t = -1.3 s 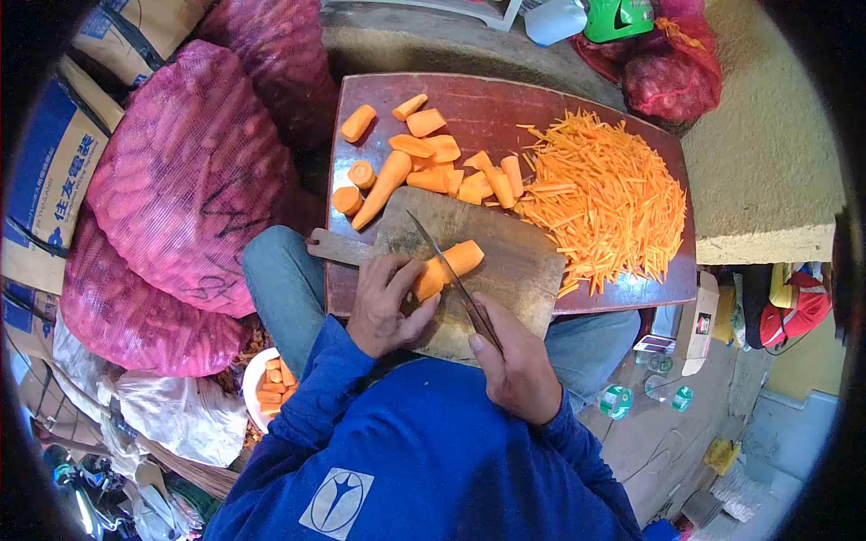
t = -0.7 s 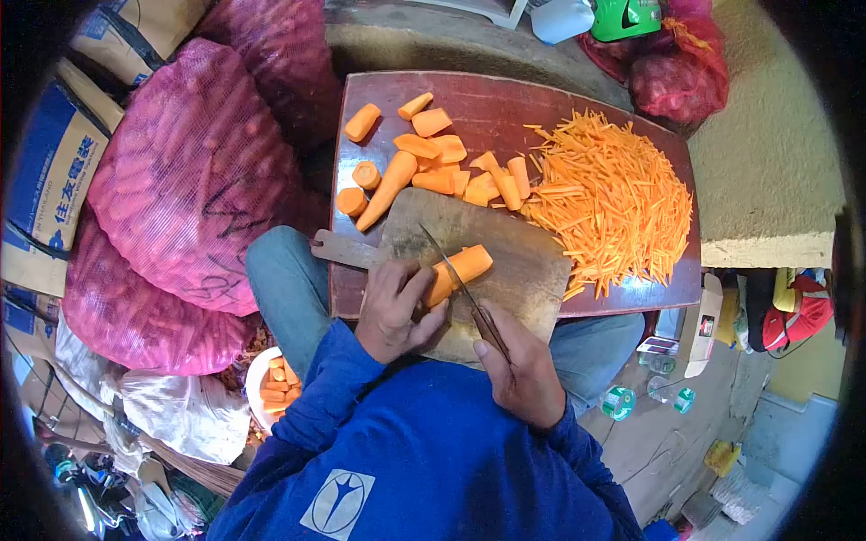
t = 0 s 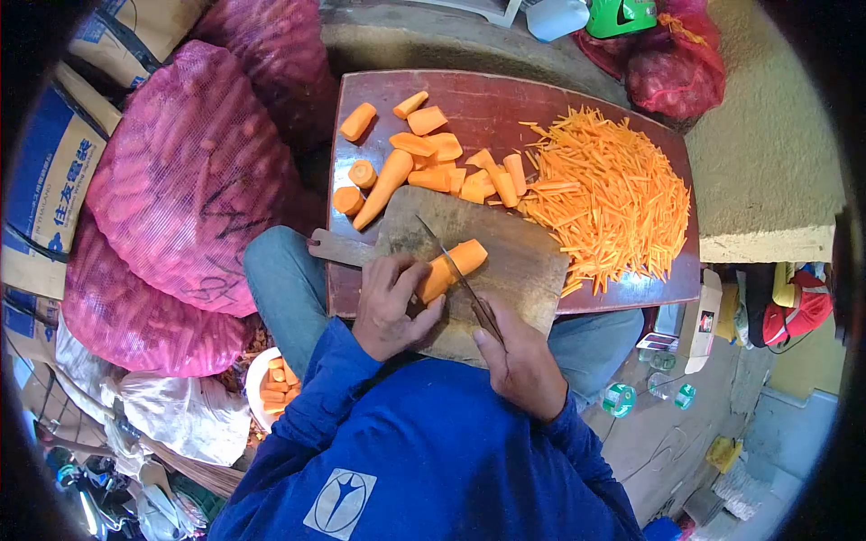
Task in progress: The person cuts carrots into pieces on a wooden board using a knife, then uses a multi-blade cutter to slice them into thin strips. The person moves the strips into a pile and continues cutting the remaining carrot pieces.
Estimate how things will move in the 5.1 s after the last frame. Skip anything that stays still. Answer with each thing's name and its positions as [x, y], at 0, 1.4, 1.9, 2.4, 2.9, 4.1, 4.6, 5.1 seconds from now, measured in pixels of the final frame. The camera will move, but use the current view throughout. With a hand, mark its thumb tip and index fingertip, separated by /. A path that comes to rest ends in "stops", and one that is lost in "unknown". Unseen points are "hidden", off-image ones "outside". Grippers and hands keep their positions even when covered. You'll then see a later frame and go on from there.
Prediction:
cleaver with wooden handle: [461, 280] [473, 275] [536, 294] [537, 295] [535, 293] [535, 292] [537, 294] [497, 303]
thick peeled carrot piece: [453, 268] [462, 267] [472, 251] [521, 146] [510, 140] stops
long tapered peeled carrot: [384, 187] [384, 187] [384, 187] [384, 187] hidden [424, 204] [482, 279] [485, 277]
left hand: [435, 304]/[426, 268] [458, 298]/[432, 237] [467, 273]/[467, 242] [521, 162]/[517, 136] [478, 163]/[477, 133] [440, 191]/[438, 144] [468, 299]/[470, 265] [468, 302]/[464, 274]
right hand: [477, 336]/[482, 294] [489, 322]/[489, 293] [552, 308]/[536, 300] [553, 309]/[536, 301] [550, 309]/[535, 297] [553, 307]/[536, 298] [554, 308]/[539, 299] [507, 358]/[516, 324]

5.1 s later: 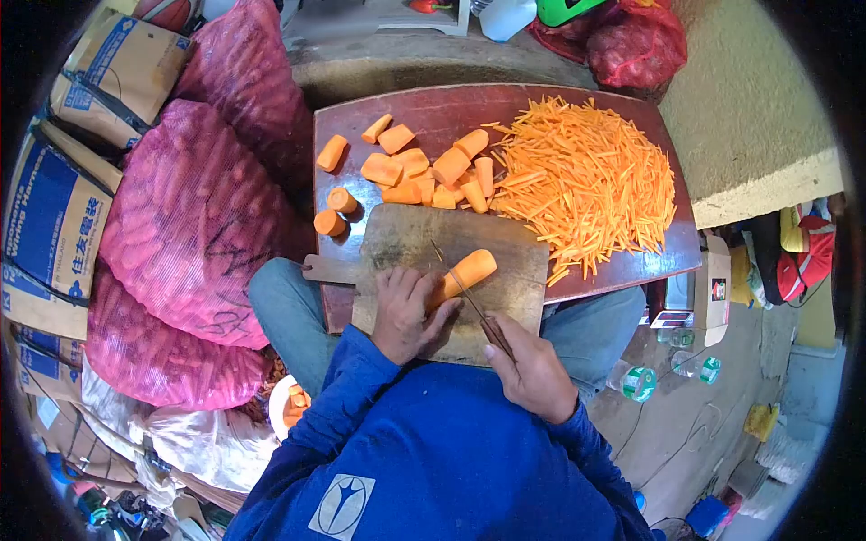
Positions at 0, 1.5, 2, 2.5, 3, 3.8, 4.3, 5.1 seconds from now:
cleaver with wooden handle: [470, 298] [470, 294] [461, 295] [449, 290] [431, 277] [509, 297] [501, 293] [500, 291]
long tapered peeled carrot: [461, 276] [466, 273] [466, 272] [462, 265] [456, 244] [457, 240] [455, 207] [433, 141]
left hand: [450, 303]/[439, 276] [442, 304]/[442, 275] [444, 308]/[446, 288] [441, 305]/[442, 280] [431, 294]/[422, 269] [447, 272]/[447, 232] [449, 230]/[448, 200] [405, 152]/[402, 133]
right hand: [487, 350]/[491, 315] [490, 346]/[489, 316] [484, 350]/[484, 318] [470, 334]/[475, 310] [447, 317]/[457, 300] [531, 301]/[512, 305] [524, 299]/[504, 299] [524, 296]/[504, 297]

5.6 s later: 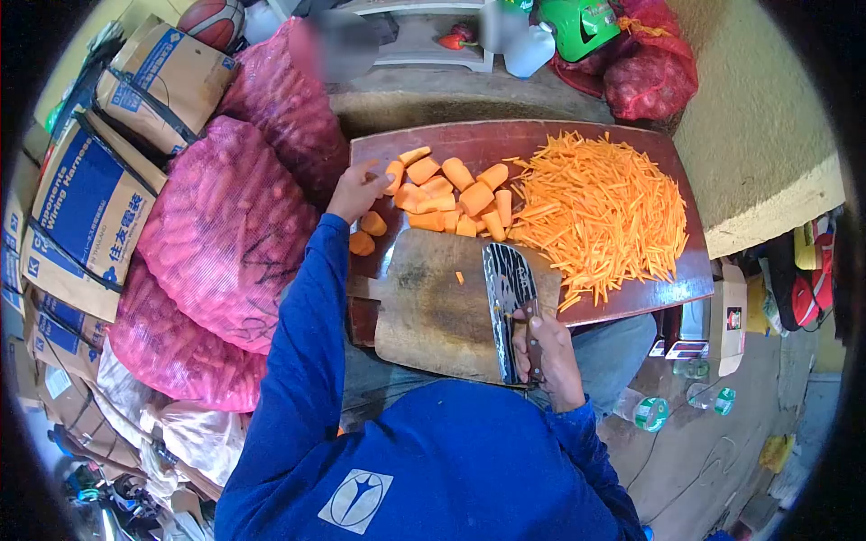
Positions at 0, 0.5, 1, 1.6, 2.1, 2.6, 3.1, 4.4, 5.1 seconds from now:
round carrot stub: [361, 243] [359, 243] [378, 209] stops
round carrot stub: [374, 223] [373, 225] [391, 193] stops
left hand: [391, 179]/[382, 167] [374, 251]/[358, 216] [392, 224]/[376, 187] [414, 275]/[393, 245] [413, 277]/[396, 253] [412, 276]/[397, 252] [414, 273]/[400, 251] [501, 220]/[500, 212] [534, 196]/[530, 184]
right hand: [534, 317]/[516, 317] [534, 317]/[516, 316] [536, 318]/[517, 316] [548, 314]/[522, 310] stops

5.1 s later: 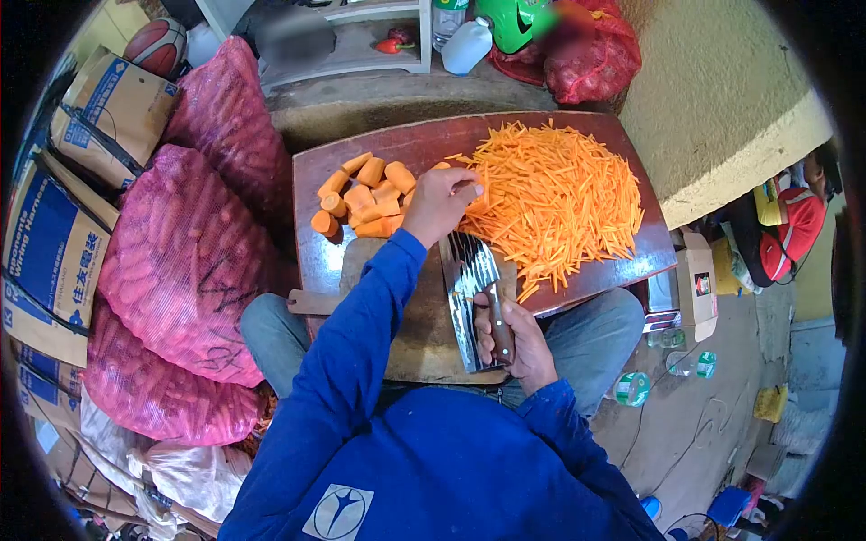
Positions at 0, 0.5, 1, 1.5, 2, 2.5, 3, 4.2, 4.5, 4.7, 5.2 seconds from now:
cleaver with wooden handle: [476, 298] [472, 295] [470, 292] [470, 295] [473, 296] [470, 295] [458, 313] [440, 305] [438, 300] [424, 297] [444, 311]
thick cut carrot half: [420, 200] [420, 200] [420, 200] [420, 200] [419, 202] [397, 304] [408, 293] stops
left hand: [478, 190]/[473, 179] [388, 311]/[383, 295] [389, 306]/[382, 301] [404, 238]/[399, 217] [415, 220]/[409, 192] [408, 324]/[395, 295] [412, 316]/[403, 293] [410, 315]/[413, 289] stops
right hand: [509, 301]/[479, 300] [507, 300]/[478, 300] [506, 299]/[477, 298] [505, 300]/[475, 299] [507, 300]/[478, 297] [502, 300]/[476, 297] [478, 335]/[469, 323] [454, 340]/[459, 312] [459, 340]/[465, 317] [437, 333]/[441, 309] [468, 355]/[471, 318]

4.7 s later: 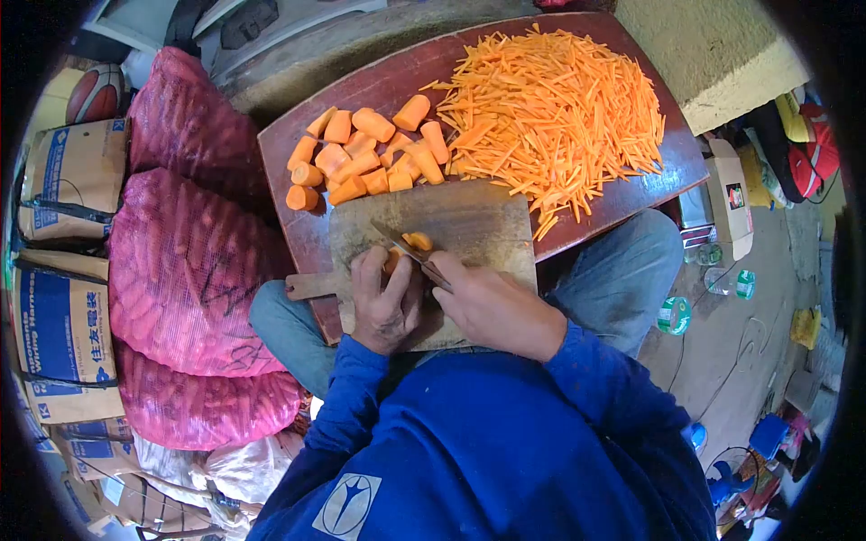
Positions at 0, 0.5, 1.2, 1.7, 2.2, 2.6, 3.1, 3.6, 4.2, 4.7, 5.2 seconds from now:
cleaver with wooden handle: [419, 260] [440, 277] [426, 263] [438, 282] [415, 262] [422, 275] [414, 258] [415, 275] [404, 259] [418, 280] [405, 262]
left hand: [413, 279]/[409, 254] [412, 283]/[406, 258] [412, 282]/[404, 259] [415, 290]/[406, 262] [412, 285]/[403, 261] [410, 293]/[402, 266] [406, 287]/[396, 268] [409, 301]/[400, 268] [403, 285]/[397, 268] [404, 302]/[394, 267] [396, 286]/[391, 267]
right hand: [442, 299]/[442, 270] [477, 327]/[474, 281] [451, 301]/[456, 278] [478, 332]/[468, 292] [439, 297]/[443, 271] [455, 322]/[453, 287] [442, 300]/[441, 271] [449, 320]/[449, 290] [423, 289]/[432, 266] [454, 325]/[450, 290] [430, 297]/[431, 269]

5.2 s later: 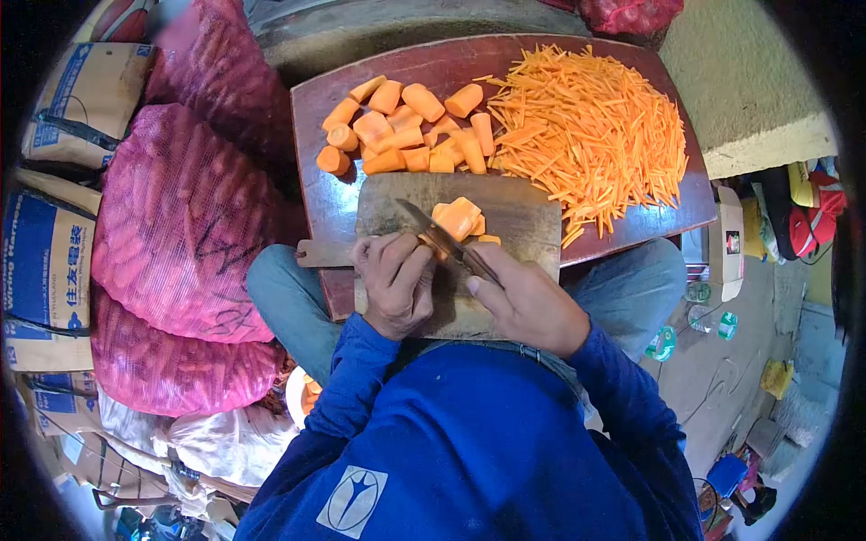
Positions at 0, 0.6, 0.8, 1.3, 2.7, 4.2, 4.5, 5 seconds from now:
cleaver with wooden handle: [449, 245] [445, 256] [444, 246] [448, 267] [438, 254] [437, 265] [433, 265] [437, 256]
left hand: [427, 268]/[429, 248] [427, 278]/[431, 251] [423, 272]/[427, 250] [424, 282]/[421, 249] [415, 274]/[418, 254] [419, 266]/[411, 258] [412, 273]/[408, 257] [408, 277]/[408, 257]
right hand: [471, 285]/[473, 256] [466, 299]/[469, 272] [467, 284]/[469, 260] [475, 313]/[475, 280] [466, 302]/[468, 275] [465, 316]/[473, 298] [463, 316]/[472, 295] [462, 305]/[465, 278]

